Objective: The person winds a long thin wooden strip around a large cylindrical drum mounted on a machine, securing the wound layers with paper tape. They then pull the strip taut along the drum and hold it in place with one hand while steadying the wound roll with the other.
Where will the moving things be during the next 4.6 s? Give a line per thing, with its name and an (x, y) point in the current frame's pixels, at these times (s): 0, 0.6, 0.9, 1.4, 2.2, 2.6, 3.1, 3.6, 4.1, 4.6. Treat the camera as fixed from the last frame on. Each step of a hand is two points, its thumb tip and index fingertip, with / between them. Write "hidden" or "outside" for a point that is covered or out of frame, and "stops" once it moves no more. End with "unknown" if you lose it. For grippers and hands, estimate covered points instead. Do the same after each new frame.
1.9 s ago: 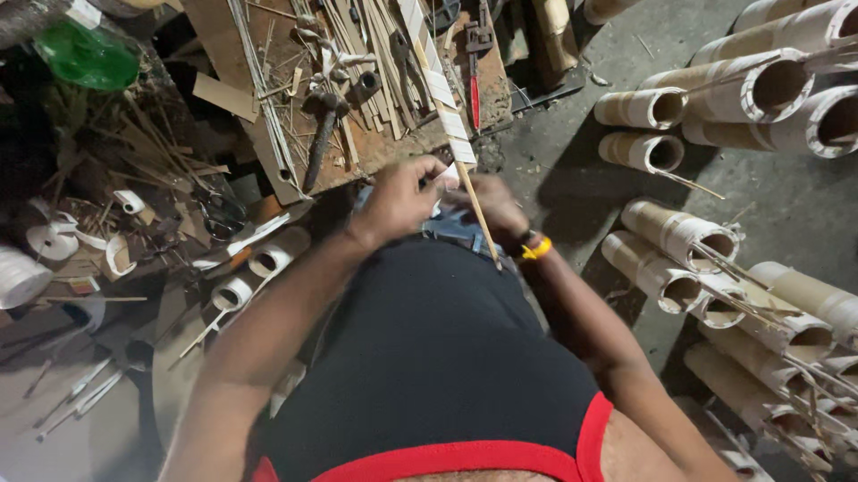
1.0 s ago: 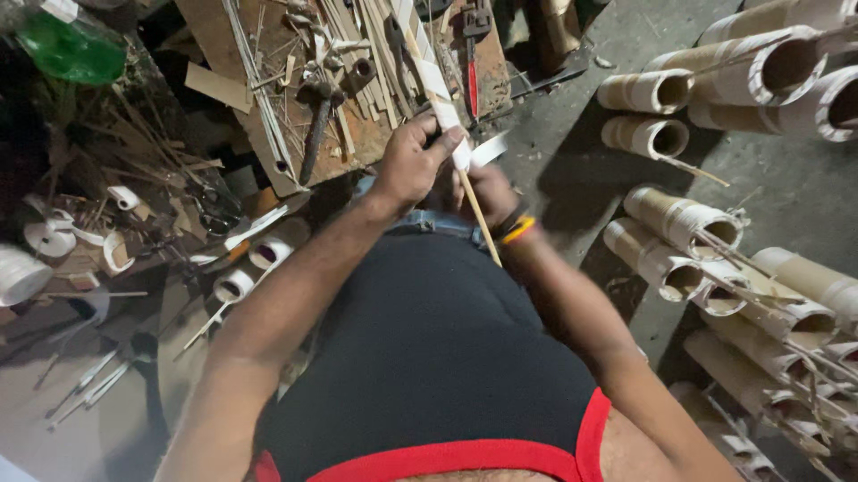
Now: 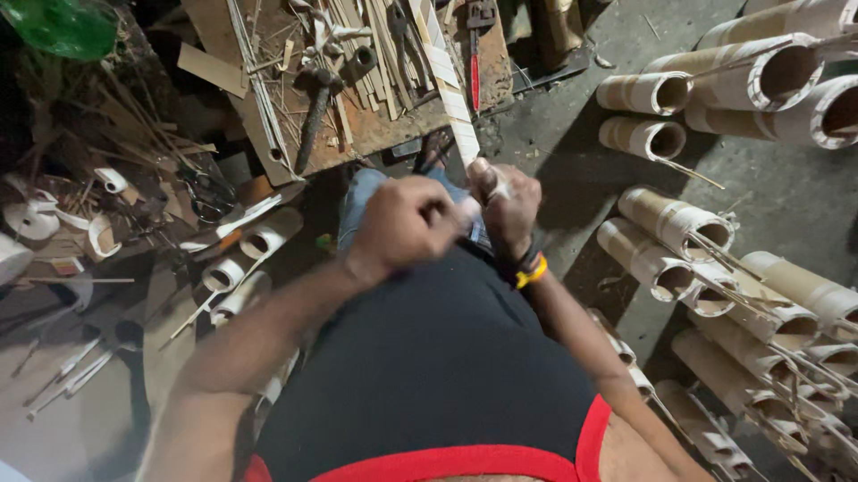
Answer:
long thin wooden strip: (476, 171) (472, 180) (471, 182) (491, 162) (515, 130) (501, 107) (503, 113) (481, 201) (476, 168) (486, 207)
white paper tape: (469, 150) (463, 166) (465, 154) (483, 128) (506, 112) (495, 114) (500, 108) (475, 150) stops
left hand: (463, 211)/(442, 218) (460, 195)/(450, 198) (478, 218)/(473, 210) (485, 166)/(484, 157) (182, 72)/(143, 58) outside (102, 55)/(16, 9) (450, 210)/(472, 197) (473, 198)/(484, 194) (474, 174)/(479, 158)
right hand: (483, 170)/(477, 176) (476, 188)/(478, 179) (472, 195)/(479, 184) (481, 187)/(490, 204) (497, 187)/(513, 189) (497, 165)/(503, 150) (533, 162)/(511, 154) (521, 180)/(479, 186) (469, 198)/(481, 185) (476, 187)/(471, 202)

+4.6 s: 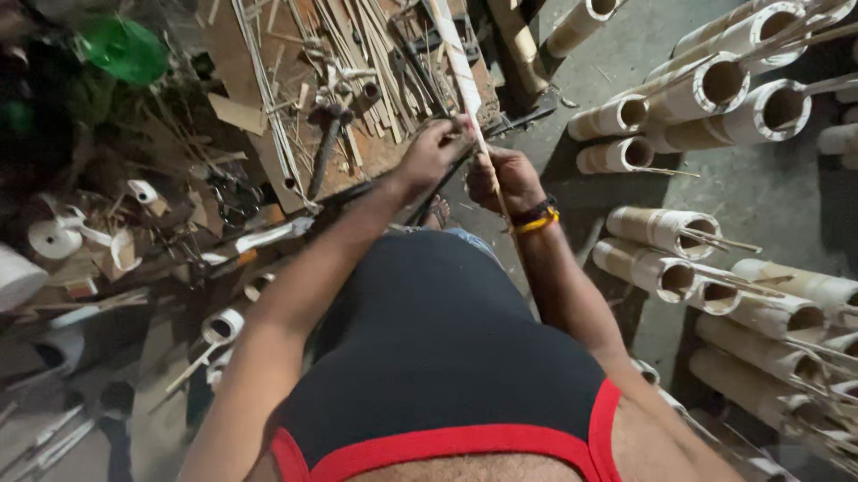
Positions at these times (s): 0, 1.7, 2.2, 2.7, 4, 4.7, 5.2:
long thin wooden strip: (487, 161) hidden (582, 63) (524, 113) stops
white paper tape: (472, 104) hidden (462, 46) (465, 68) stops
left hand: (473, 135)/(475, 126) outside unknown

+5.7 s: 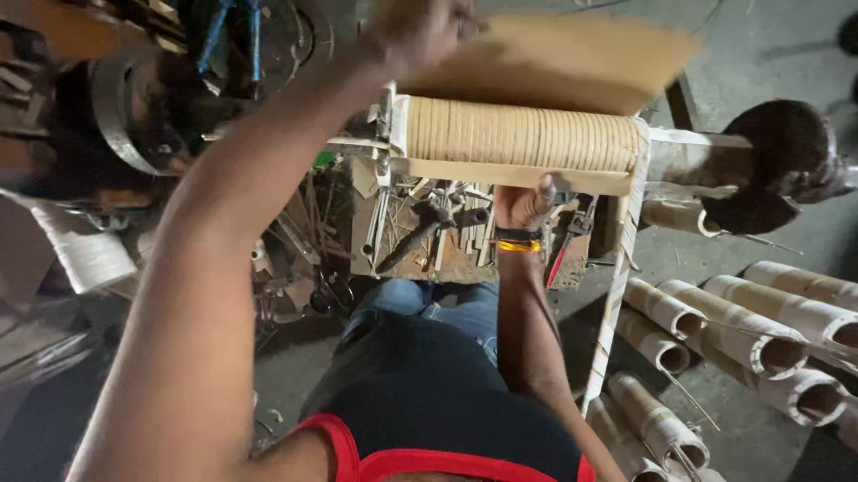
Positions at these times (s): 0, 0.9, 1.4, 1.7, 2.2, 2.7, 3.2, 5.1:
long thin wooden strip: (614, 301) (614, 301) (614, 301) (614, 301) (614, 301) (551, 342) (501, 336) (517, 294)
white paper tape: (597, 375) (597, 375) (597, 375) (597, 375) (597, 375) (577, 346) (545, 344) (572, 297)
brown paper sheet: (550, 64) (520, 146) (515, 144) (530, 143) (526, 149) (510, 133) (488, 133) hidden
large cylindrical winding drum: (519, 137) (519, 137) (519, 137) (519, 137) (519, 137) (519, 137) (503, 149) hidden
right hand: (558, 162)/(549, 131) (545, 165)/(600, 176) (549, 173)/(545, 167) (554, 179)/(550, 165) (585, 250)/(607, 243) (576, 370)/(557, 364) (545, 366)/(523, 377) (566, 312)/(542, 328)

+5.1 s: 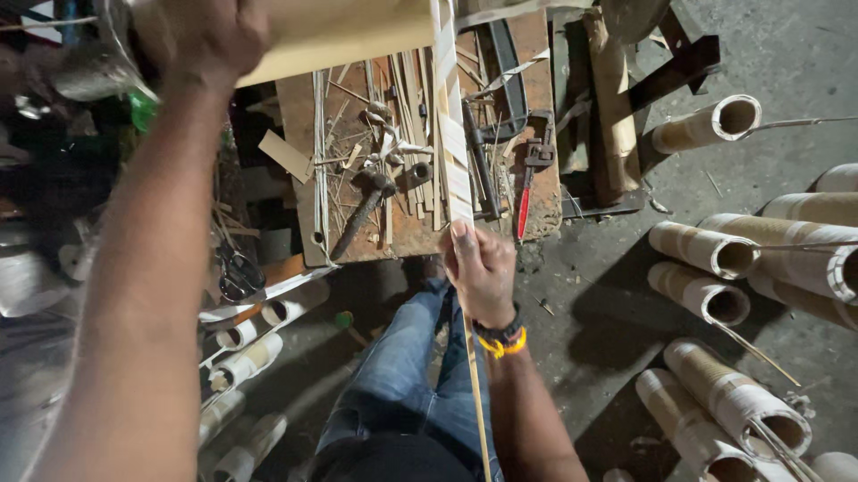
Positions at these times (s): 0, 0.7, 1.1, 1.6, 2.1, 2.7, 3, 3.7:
long thin wooden strip: (464, 241) (458, 246) (459, 238) (463, 231) (462, 225) (456, 222) (453, 225) (455, 230)
white paper tape: (460, 201) (451, 95) (445, 63) (445, 46) (443, 26) (440, 4) outside outside
brown paper sheet: hidden hidden hidden (321, 35) (319, 36) (312, 27) (273, 35) (263, 20)
large cylindrical winding drum: hidden hidden hidden (294, 30) (291, 31) (295, 25) (289, 26) (275, 17)
right hand: (458, 223)/(444, 256) (453, 118)/(435, 154) (448, 88)/(430, 130) (447, 77)/(427, 121) (445, 51)/(426, 99) (443, 31)/(421, 76) (445, 7)/(422, 58) (449, 68)/(431, 118)

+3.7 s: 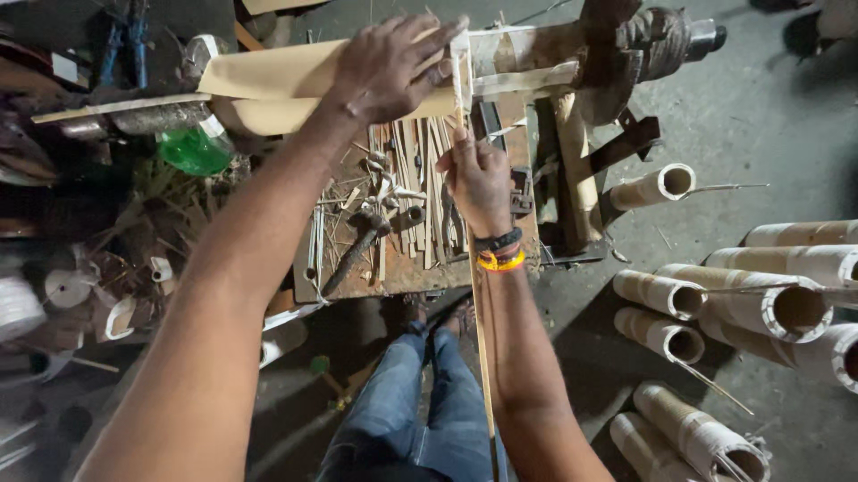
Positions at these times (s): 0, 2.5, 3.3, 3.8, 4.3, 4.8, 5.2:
long thin wooden strip: (473, 254) (480, 247) (473, 195) (473, 190) (477, 196) (487, 165) (519, 207)
brown paper sheet: (315, 83) (306, 78) (305, 80) (296, 75) (288, 73) (302, 79) (302, 79)
large cylindrical winding drum: (335, 83) (335, 74) (345, 87) (342, 80) (344, 73) (391, 80) (469, 86)
left hand: (461, 61)/(471, 6) (461, 42)/outside (462, 60)/(455, 12) (454, 64)/(450, 17) (431, 76)/(426, 20) (359, 311)/(354, 281) (315, 325)/(306, 297)
right hand: (461, 129)/(442, 168) (463, 107)/(458, 150) (474, 179)/(470, 215) (474, 179)/(467, 213) (476, 191)/(474, 227) (494, 200)/(488, 204) (535, 225)/(525, 227)

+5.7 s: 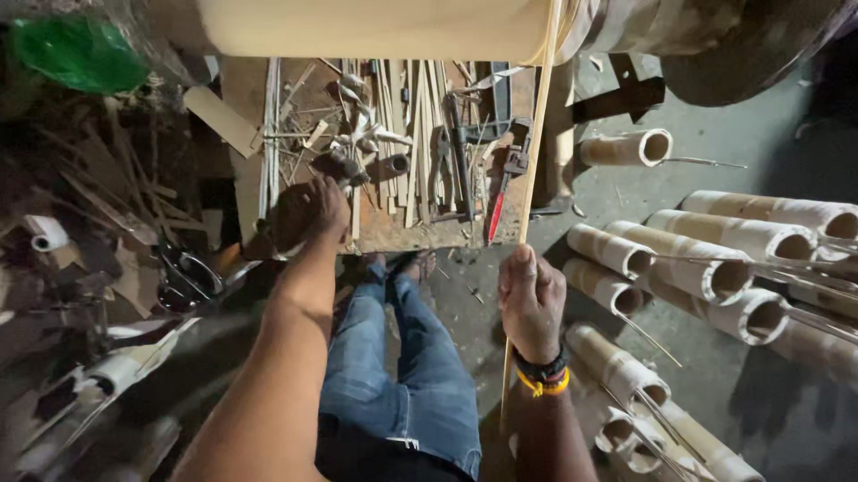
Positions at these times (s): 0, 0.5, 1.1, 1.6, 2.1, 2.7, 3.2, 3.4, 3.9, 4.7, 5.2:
long thin wooden strip: (526, 221) (488, 208) (466, 223) (473, 218) (472, 216) (473, 217) (460, 214) (472, 206) (479, 243) (474, 242) (465, 240)
large cylindrical winding drum: (389, 24) outside outside outside outside outside outside outside outside outside outside
metal hammer: (335, 177) (326, 185) outside outside outside outside outside outside outside (398, 8) (415, 17)
left hand: (345, 180)/(331, 154) (352, 191)/(362, 176) outside outside outside outside outside outside outside/(393, 6) outside/(419, 7) outside/(433, 26)
right hand: (527, 246)/(507, 285) (491, 233)/(475, 258) (472, 242)/(458, 267) (473, 242)/(459, 254) (477, 230)/(456, 245) (473, 231)/(451, 261) (463, 217)/(445, 248) (480, 193)/(463, 232) (485, 269)/(466, 303) (472, 282)/(457, 311) (465, 283)/(448, 307)

